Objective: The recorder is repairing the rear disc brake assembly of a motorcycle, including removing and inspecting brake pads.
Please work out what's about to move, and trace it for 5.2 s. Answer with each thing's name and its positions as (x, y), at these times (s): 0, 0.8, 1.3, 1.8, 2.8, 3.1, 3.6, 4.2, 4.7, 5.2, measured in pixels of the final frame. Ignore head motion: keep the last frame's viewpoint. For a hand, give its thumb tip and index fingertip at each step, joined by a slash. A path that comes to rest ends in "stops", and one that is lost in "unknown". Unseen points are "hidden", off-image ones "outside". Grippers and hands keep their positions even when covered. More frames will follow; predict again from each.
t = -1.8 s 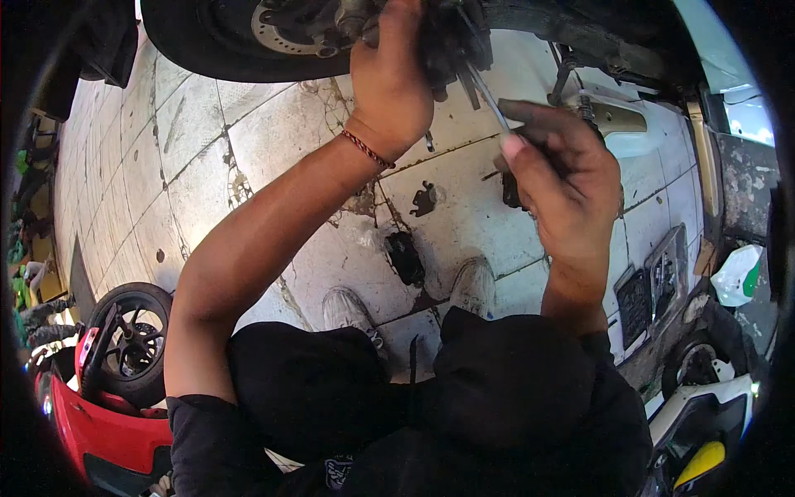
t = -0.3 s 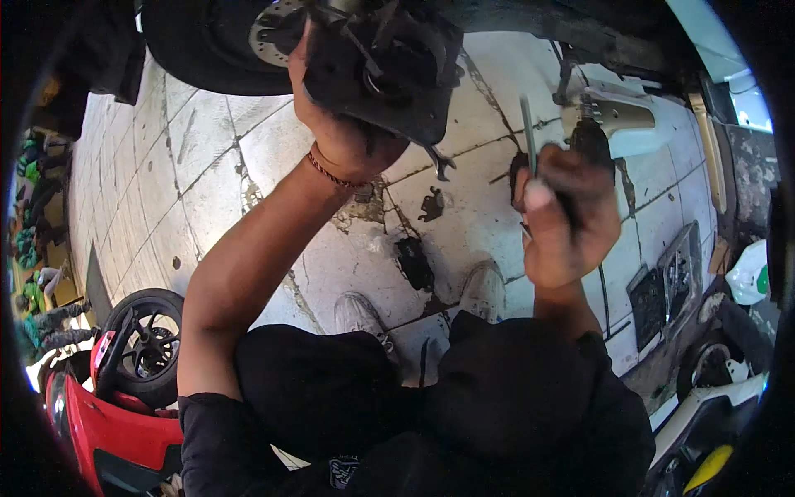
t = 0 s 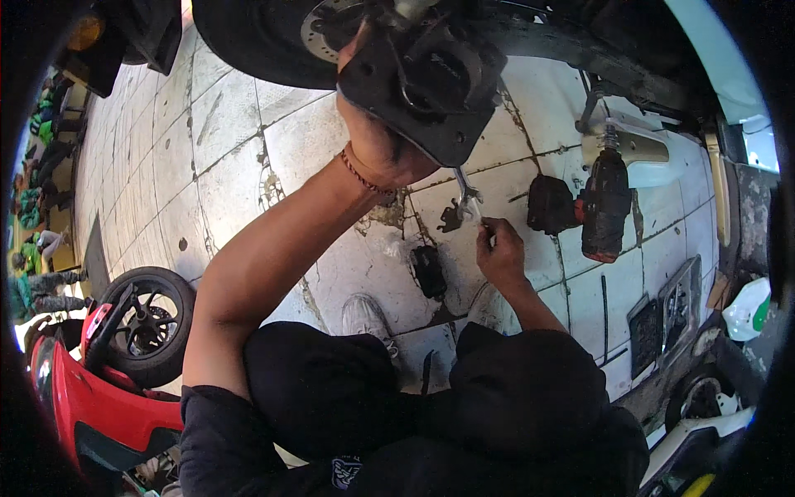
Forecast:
black brake caliper with bracket: (422, 84) (444, 83) (468, 72) (479, 63) (476, 65) (479, 65) (483, 62) (482, 57) (485, 59) (485, 65)
silver open-end wrench: (465, 193) (472, 174) (476, 163) (494, 156) (493, 153) (483, 145) (484, 163) (483, 154) (483, 147) (474, 151)
dark brake pad: hidden (515, 112) (557, 161) (551, 131) (506, 101) (500, 95) (506, 99) (503, 84) (503, 85) (504, 101)
left hand: (330, 39)/(443, 23) (344, 40)/(439, 25) (371, 22)/(454, 5) (370, 27)/(463, 3) (389, 27)/(472, 11) (388, 25)/(472, 14) (381, 23)/(474, 5) (383, 21)/(481, 12) (382, 19)/(480, 8) (380, 29)/(476, 2)
right hand: (480, 227)/(484, 219) (459, 133)/(515, 78) (570, 179)/(573, 118) (551, 174)/(566, 106) (506, 126)/(520, 98) (495, 134)/(514, 94) (491, 148)/(512, 97) (474, 152)/(494, 93) (477, 166)/(498, 97) (482, 165)/(518, 95)

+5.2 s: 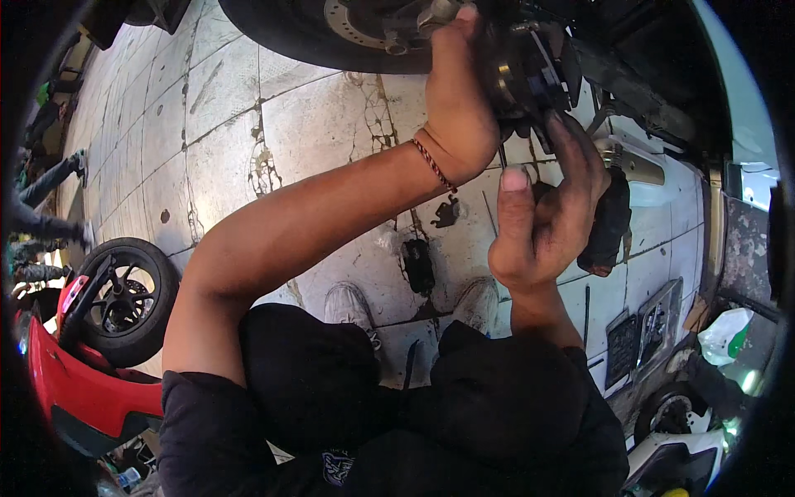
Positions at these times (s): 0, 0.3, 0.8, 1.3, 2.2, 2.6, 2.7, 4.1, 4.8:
black brake caliper with bracket: (528, 72) (526, 72) (495, 84) (523, 72) (477, 78) (415, 93) (410, 94) (408, 103) (430, 107)
silver open-end wrench: (503, 155) (502, 154) hidden hidden hidden (443, 196) (439, 194) (419, 182) (424, 182)
dark brake pad: (544, 112) (537, 101) (519, 146) (543, 120) (478, 146) hidden hidden hidden hidden
metal brake pad pin: (515, 199) (515, 199) (515, 199) (515, 199) (515, 199) (515, 199) (515, 199) (524, 164) (511, 120)
left hand: (428, 13)/(529, 8) (424, 20)/(510, 6) (404, 29)/(490, 35) (425, 25)/(499, 16) (379, 26)/(481, 22) (362, 30)/(463, 38) (356, 32)/(464, 43) (384, 34)/(439, 45) (378, 26)/(454, 38)
right hand: (512, 171)/(557, 108) (504, 170)/(547, 108) (485, 157)/(557, 122) (513, 129)/(562, 105) (459, 152)/(497, 127) (509, 191)/(515, 185) (497, 223)/(503, 219) (534, 195)/(545, 161) (528, 164)/(525, 140)

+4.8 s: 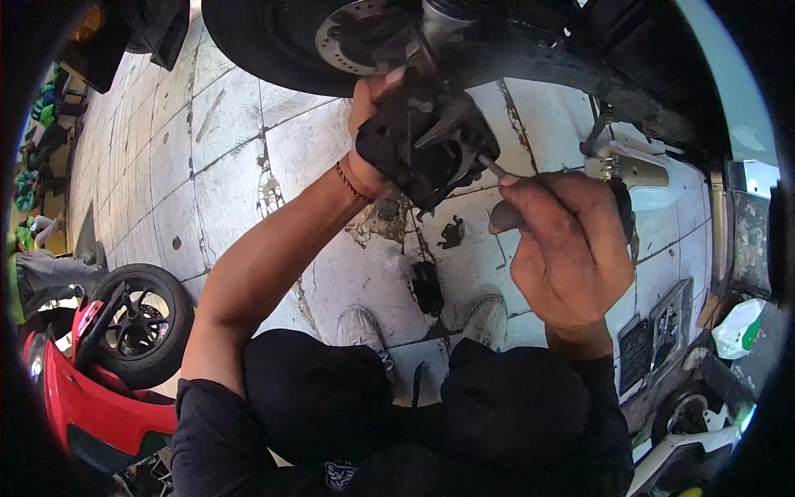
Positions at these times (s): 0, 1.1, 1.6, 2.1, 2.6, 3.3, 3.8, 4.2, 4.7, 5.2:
black brake caliper with bracket: (426, 139) (462, 120) (461, 105) (461, 107) (443, 125) (441, 136) (447, 140) (421, 134) (478, 115) (520, 84)
L-shaped hex key: hidden (492, 246) (492, 246) (492, 246) (492, 246) (492, 246) (492, 246) (500, 246) (505, 246) (631, 178)
silver open-end wrench: (424, 214) (402, 255) (423, 276) (438, 283) (432, 275) (409, 241) (410, 219) (411, 245) (441, 250) (441, 249)
metal brake pad pin: (493, 168) (532, 110) (532, 80) (525, 95) (509, 115) (502, 150) (500, 160) (478, 144) (542, 87) (546, 24)
left hand: (370, 61)/(445, 68) (372, 48)/(475, 55) (360, 61)/(476, 64) (359, 59)/(479, 62) (348, 65)/(465, 59) (365, 57)/(460, 60) (367, 61)/(447, 62) (361, 61)/(435, 65) (392, 56)/(498, 53) (384, 52)/(510, 22)
right hand: (520, 197)/(513, 178) (527, 198)/(563, 144) (478, 215)/(498, 164) (571, 128)/(567, 85) (511, 124)/(522, 109) (516, 153)/(526, 150) (495, 160)/(512, 159) (484, 195)/(499, 195) (500, 248)/(507, 241) (584, 163)/(597, 113)

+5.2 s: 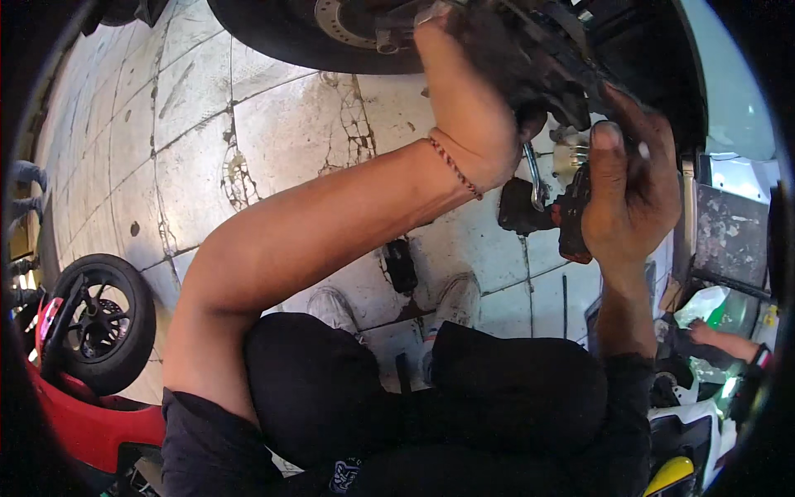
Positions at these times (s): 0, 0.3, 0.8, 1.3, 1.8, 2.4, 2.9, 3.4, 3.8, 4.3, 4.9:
black brake caliper with bracket: (540, 62) (556, 51) (545, 58) (512, 62) (479, 73) (485, 79) (484, 83) (483, 84) (480, 79) (495, 98) (479, 101)
L-shaped hex key: (636, 152) (658, 117) (634, 120) (537, 182) (497, 197) (505, 201) (495, 200) (498, 202) (494, 192) (516, 210) (422, 251)
silver open-end wrench: (535, 176) (532, 167) (524, 167) (564, 154) (578, 181) (455, 209) (432, 262) (441, 248) (441, 248) (441, 248) (437, 259)
metal brake pad pin: (584, 16) (601, 15) (597, 22) (586, 43) (541, 68) (538, 56) (529, 66) (527, 57) (529, 70) (531, 85) hidden
left hand: (414, 12)/(537, 9) (445, 18)/outside (429, 24)/(530, 11) (363, 19)/(516, 25) (476, 91)/(439, 8) (415, 116)/(425, 89) (438, 217)/(433, 218) (432, 163)/(407, 109) (453, 108)/outside (453, 132)/(524, 31) (440, 113)/(484, 23)
right hand: (597, 135)/(607, 95) (581, 121)/(605, 91) (560, 108)/(591, 87) (538, 118)/(538, 97) (470, 147)/(481, 122) (489, 139)/(501, 119) (477, 140)/(489, 130) (484, 146)/(493, 124) (483, 136)/(485, 124) (492, 163)/(502, 147) (432, 261)/(441, 247)

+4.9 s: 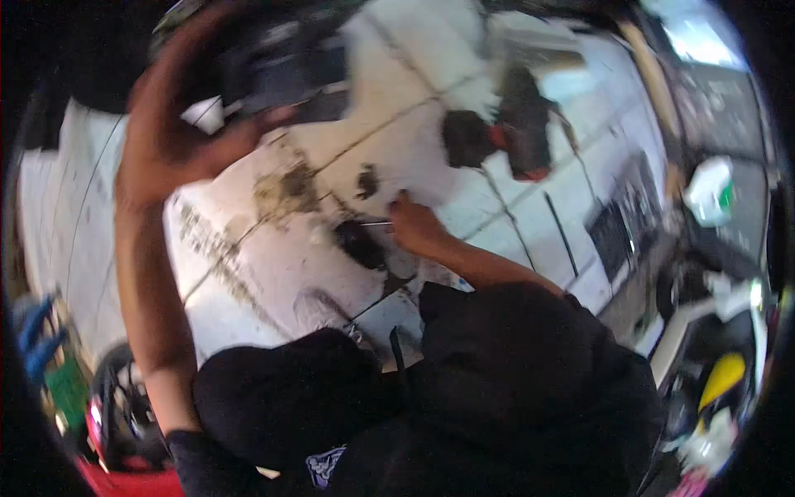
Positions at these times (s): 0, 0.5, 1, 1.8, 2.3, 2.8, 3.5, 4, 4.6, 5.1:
black brake caliper with bracket: (286, 77) (224, 84) (304, 73) (305, 76) (315, 76) (309, 76) (320, 81) (297, 62) (283, 61) (274, 71)
L-shaped hex key: (379, 224) (601, 246) (582, 218) (361, 45) (341, 48) (329, 69) (354, 72) (338, 54) (295, 57) (293, 82)
metal brake pad pin: hidden hidden hidden (337, 46) (346, 49) (341, 51) (324, 65) (303, 49) (267, 55) (266, 70)
left hand: (261, 112)/(239, 9) (200, 112)/(183, 45) (268, 125)/(255, 19) (294, 110)/(299, 9) (293, 111)/(301, 16) (293, 123)/(300, 16) (301, 123)/(322, 30) (275, 96)/(293, 15) (262, 103)/(269, 10) (264, 93)/(286, 23)
right hand: (393, 229)/(398, 211) (598, 239)/(594, 242) (581, 230)/(580, 224) (436, 48)/(425, 18) (414, 48)/(395, 22) (406, 96)/(371, 59) (454, 134)/(411, 101) (385, 70)/(392, 73) (337, 63)/(328, 53) (318, 109)/(316, 94)

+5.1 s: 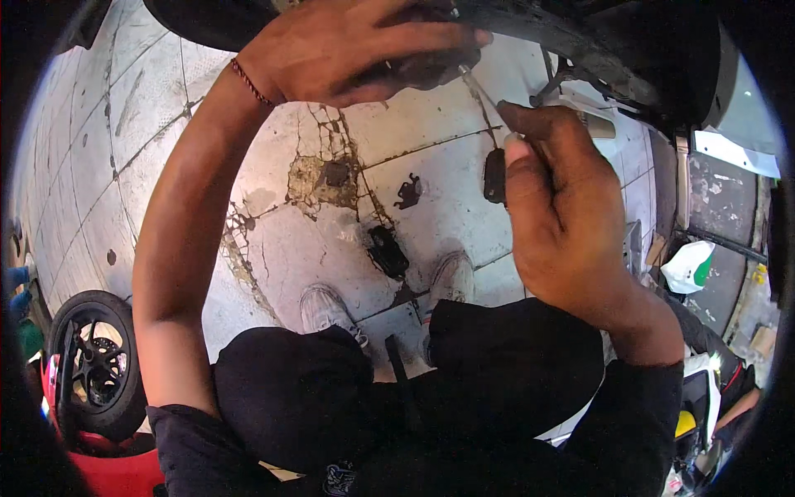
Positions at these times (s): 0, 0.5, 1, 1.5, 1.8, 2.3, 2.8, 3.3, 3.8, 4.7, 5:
L-shaped hex key: (489, 99) (498, 103) (515, 128) (537, 142) (513, 111) (517, 117) (518, 124) (521, 125) (524, 130) (523, 128) (523, 142)
metal brake pad pin: (463, 70) (469, 66) (475, 78) (474, 67) (470, 67) (476, 68) (474, 66) (474, 71) (471, 69) (470, 66) (477, 82)
left hand: (399, 77)/(471, 28) (394, 72)/(467, 31) (395, 76)/(465, 24) (395, 76)/(469, 22) (390, 81)/(461, 23) (394, 80)/(460, 22) (388, 79)/(459, 20) (390, 78)/(459, 20) (395, 76)/(467, 20) (391, 79)/(464, 21) (380, 76)/(452, 15)
right hand: (515, 143)/(501, 121) (529, 136)/(502, 121) (552, 143)/(531, 122) (561, 150)/(526, 131) (550, 186)/(539, 149) (555, 191)/(541, 148) (555, 190)/(552, 177) (548, 197)/(560, 158) (547, 186)/(563, 162) (567, 170)/(563, 179) (551, 204)/(576, 171)

